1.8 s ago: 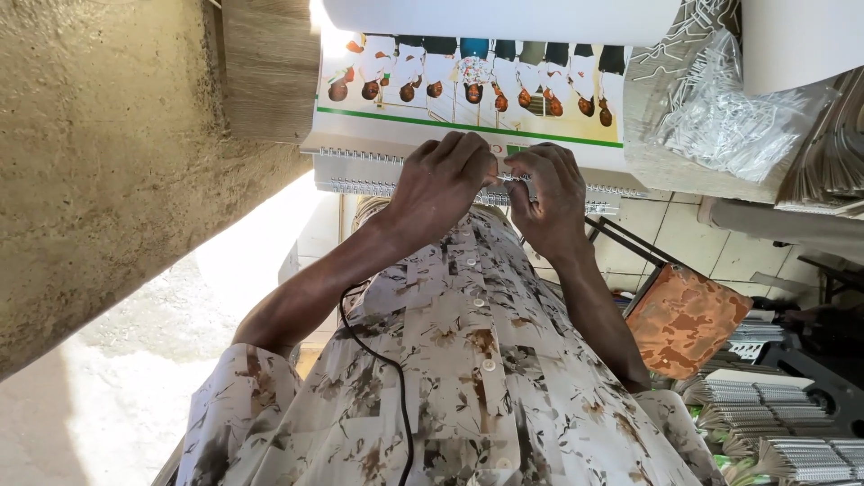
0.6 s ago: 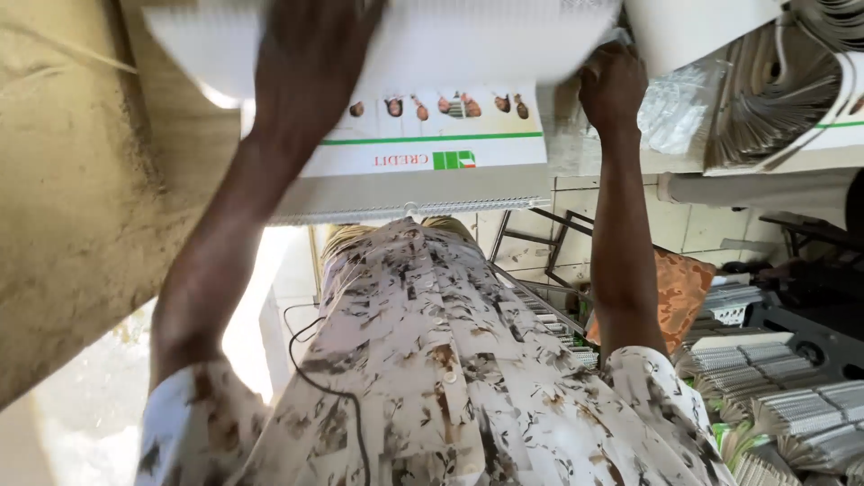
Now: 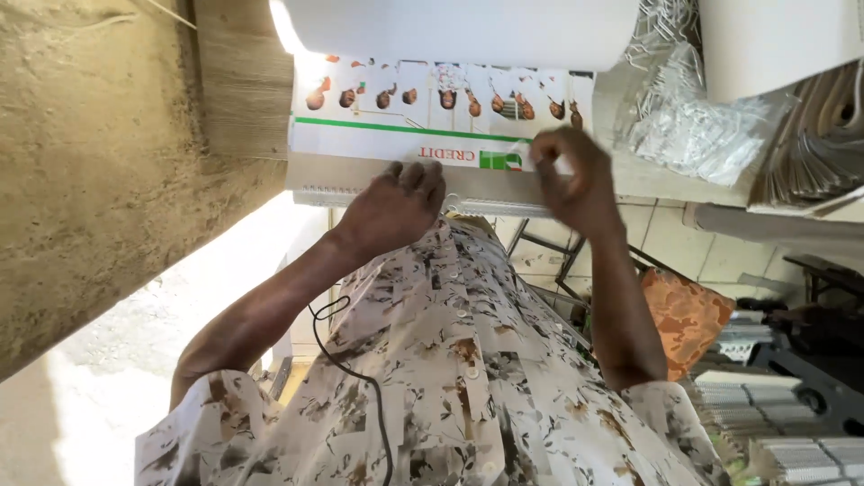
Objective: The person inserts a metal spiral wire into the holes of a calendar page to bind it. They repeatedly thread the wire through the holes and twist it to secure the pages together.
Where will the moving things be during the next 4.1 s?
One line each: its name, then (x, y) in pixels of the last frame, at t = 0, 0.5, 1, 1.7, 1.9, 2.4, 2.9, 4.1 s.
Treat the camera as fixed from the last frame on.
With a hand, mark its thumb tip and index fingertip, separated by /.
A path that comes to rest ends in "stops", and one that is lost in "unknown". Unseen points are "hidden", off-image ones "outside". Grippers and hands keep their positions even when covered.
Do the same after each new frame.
spiral-bound wall calendar: (443, 128) (447, 122) (441, 129) (442, 129) (440, 128) (445, 123) (442, 119) (463, 65)
white wire hanger hook: (521, 149) (483, 187) (475, 195) (436, 191) (458, 194) (474, 187) (487, 181) hidden
left hand: (425, 200)/(433, 185) (433, 183)/(431, 186) (428, 183)/(429, 190) (400, 175)/(401, 192) (417, 172)/(420, 187) (449, 174)/(459, 175) (479, 173)/(473, 173) (401, 191)/(427, 189)
right hand: (543, 145)/(536, 148) (502, 191)/(502, 195) (494, 199)/(490, 202) (452, 199)/(453, 201) (456, 199)/(473, 183) (477, 183)/(473, 185) (486, 175)/(486, 178) (517, 185)/(521, 175)

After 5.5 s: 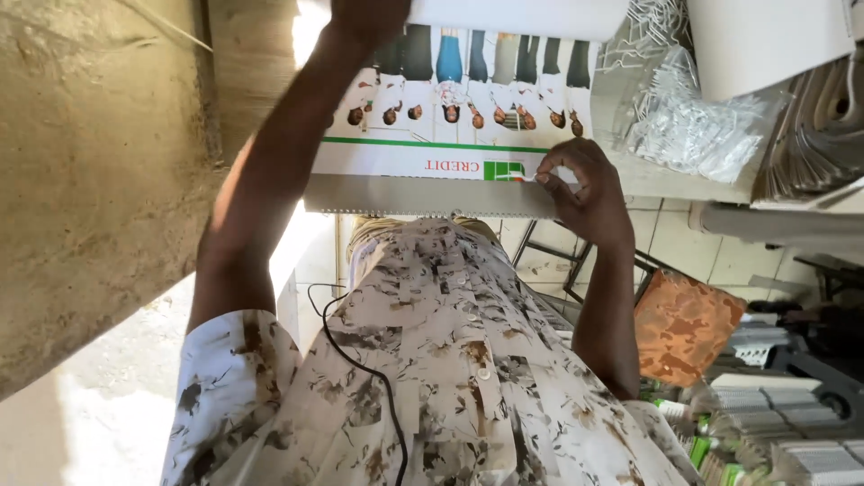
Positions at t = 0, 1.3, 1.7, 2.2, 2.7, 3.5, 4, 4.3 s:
spiral-bound wall calendar: (486, 16) (471, 33) (471, 33) (471, 33) (471, 33) (471, 33) hidden hidden
spiral-bound wall calendar: (448, 121) (446, 118) (446, 118) (451, 119) (446, 118) (453, 113) (460, 42) (460, 42)
white wire hanger hook: (524, 178) (467, 200) (444, 191) (476, 193) (476, 191) hidden hidden hidden
left hand: (439, 50)/outside (422, 187)/(425, 198) (422, 184)/(424, 194) (454, 189)/(465, 199) (461, 187)/(468, 196) (470, 175)/(477, 170) (491, 153)/(501, 128) (434, 215)/(444, 190)
right hand: (541, 172)/(540, 174) (484, 201)/(483, 207) (463, 192)/(454, 198) (490, 188)/(481, 194) (486, 187)/(479, 193) (488, 188)/(502, 163) (635, 59)/(634, 60) (634, 76)/(629, 76)

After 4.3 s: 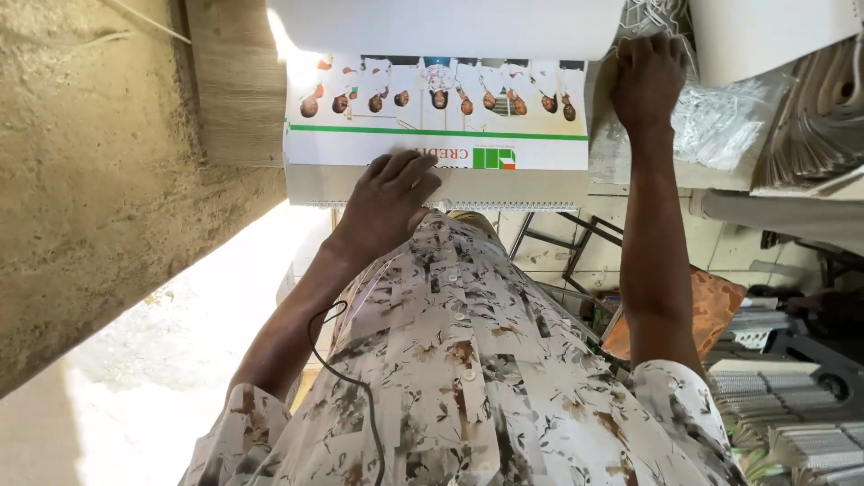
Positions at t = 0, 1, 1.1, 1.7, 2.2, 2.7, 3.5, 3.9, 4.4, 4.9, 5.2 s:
spiral-bound wall calendar: (437, 127) (433, 123) (432, 122) (429, 119) (430, 119) (433, 117) (433, 110) (454, 29) (436, 48) (436, 48) (505, 2)
spiral-bound wall calendar: hidden hidden hidden hidden hidden hidden hidden (444, 138) (421, 138) stops
white wire hanger hook: hidden (465, 183) (455, 185) (445, 186) (464, 182) (458, 180) (451, 158) hidden hidden hidden hidden
white wire hanger hook: hidden hidden hidden hidden hidden hidden hidden hidden (649, 54) (492, 165) (509, 179)
left hand: (422, 210)/(431, 184) (423, 180)/(424, 184) (423, 181)/(422, 186) (404, 166)/(409, 179) (446, 179)/(451, 192) (471, 189)/(465, 163) (415, 154)/(428, 149) (419, 34)/(418, 8) (421, 201)/(417, 186) (434, 174)/(457, 126) (460, 110)/(496, 49)
right hand: (629, 58)/(624, 59) (484, 184)/(488, 186) (475, 186)/(479, 192) (445, 191)/(459, 181) (459, 180)/(466, 181) (466, 173)/(472, 183) (482, 156)/(499, 157) (618, 51)/(618, 68) (659, 69)/(648, 78) (517, 163)/(510, 163) (540, 180)/(534, 180)

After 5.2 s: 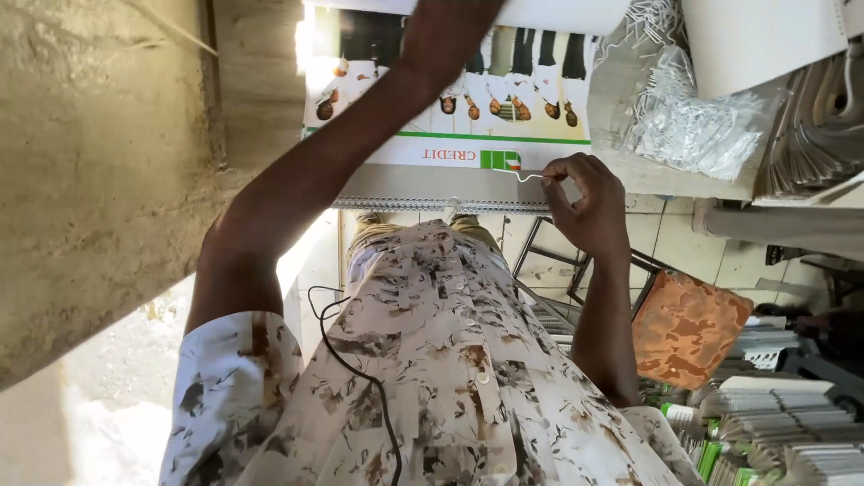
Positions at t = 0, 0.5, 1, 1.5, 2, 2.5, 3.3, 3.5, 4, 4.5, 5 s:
spiral-bound wall calendar: (520, 12) (499, 13) (473, 28) (473, 28) (473, 28) (473, 28) (473, 28) (473, 28) (473, 28) hidden hidden
spiral-bound wall calendar: (448, 119) (448, 119) (425, 117) (428, 107) (430, 107) (426, 108) (435, 109) (440, 105) (443, 107) (449, 68) (454, 31)
white wire hanger hook: (521, 177) (520, 176) (482, 180) (475, 182) (457, 183) (456, 180) (473, 181) (474, 176) (483, 173) hidden hidden
left hand: (473, 114)/(509, 56) (469, 135)/(496, 74) (423, 203)/(437, 187) (423, 180)/(423, 188) (425, 176)/(425, 186) (410, 164)/(416, 178) (439, 176)/(456, 185) (442, 184)/(461, 185) (473, 169)/(461, 169) unknown
right hand: (551, 178)/(545, 178) (545, 180)/(546, 179) (500, 184)/(496, 185) (495, 190)/(489, 190) (476, 188)/(470, 192) (452, 187)/(462, 169) (475, 178)/(474, 179) (476, 174)/(480, 179) (476, 171)/(478, 171) (637, 46)/(627, 39) (604, 99)/(600, 105)

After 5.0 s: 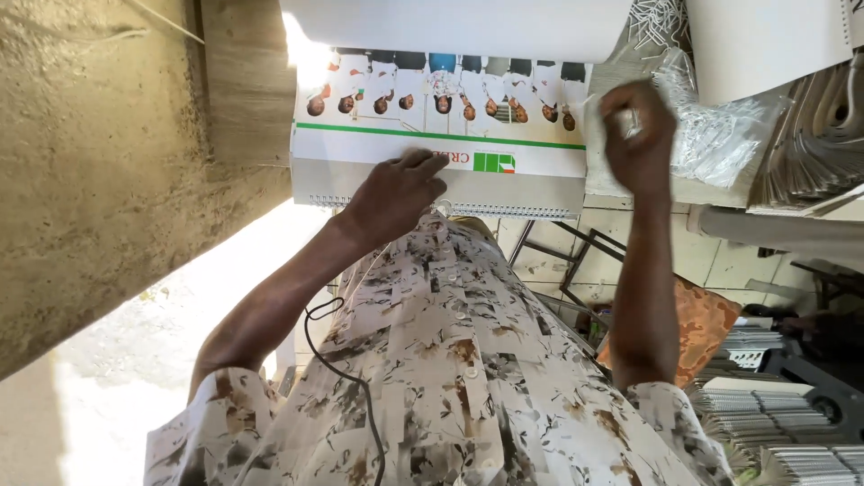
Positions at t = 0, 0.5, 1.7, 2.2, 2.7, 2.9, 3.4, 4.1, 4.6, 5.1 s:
white wire hanger hook: (598, 111) (481, 181) (454, 191) (457, 189) (466, 189) (473, 191) (453, 186) (429, 185) (459, 188) (468, 188)
left hand: (425, 198)/(433, 191) (424, 181)/(426, 187) (403, 168)/(405, 181) (409, 168)/(409, 180) (415, 174)/(412, 178) (417, 178)/(412, 179) (413, 174)/(409, 180) (403, 172)/(405, 178) (444, 181)/(448, 192) (457, 185)/(454, 186)
right hand: (607, 108)/(602, 114) (500, 187)/(497, 187) (473, 191)/(466, 193) (472, 194)/(467, 196) (483, 193)/(478, 197) (492, 195)/(486, 199) (469, 192)/(461, 198) (443, 194)/(445, 193) (464, 185)/(464, 189) (465, 185)/(469, 189)

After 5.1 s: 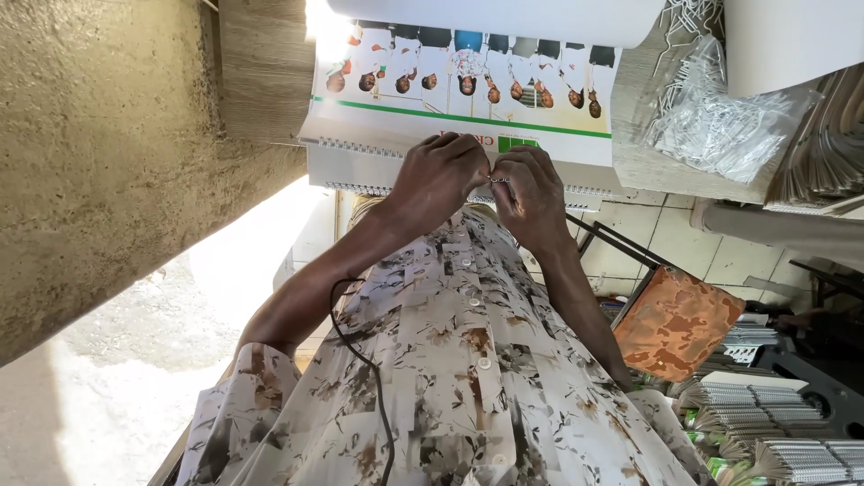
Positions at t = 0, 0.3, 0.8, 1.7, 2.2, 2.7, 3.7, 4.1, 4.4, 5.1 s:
spiral-bound wall calendar: (462, 101) (468, 103) (471, 97) (479, 48) (488, 40) (499, 31) stops
spiral-bound wall calendar: hidden hidden hidden (455, 138) (460, 115) stops
white wire hanger hook: (493, 177) (490, 179) (486, 157) hidden hidden hidden hidden hidden hidden hidden
white wire hanger hook: hidden hidden hidden hidden (650, 158) (500, 172) (460, 189) (473, 190) (488, 188) (487, 180)
left hand: (482, 173)/(479, 174) (493, 184)/(482, 176) (463, 158)/(475, 152) (436, 191)/(453, 172) unknown
right hand: (490, 174)/(494, 178) (486, 172)/(493, 178) (498, 157)/(508, 157) (664, 89)/(663, 92) (660, 154)/(655, 157) (517, 178)/(517, 177) (475, 191)/(470, 194) (485, 188)/(489, 187) (495, 178)/(490, 187) (497, 173)/(488, 181)

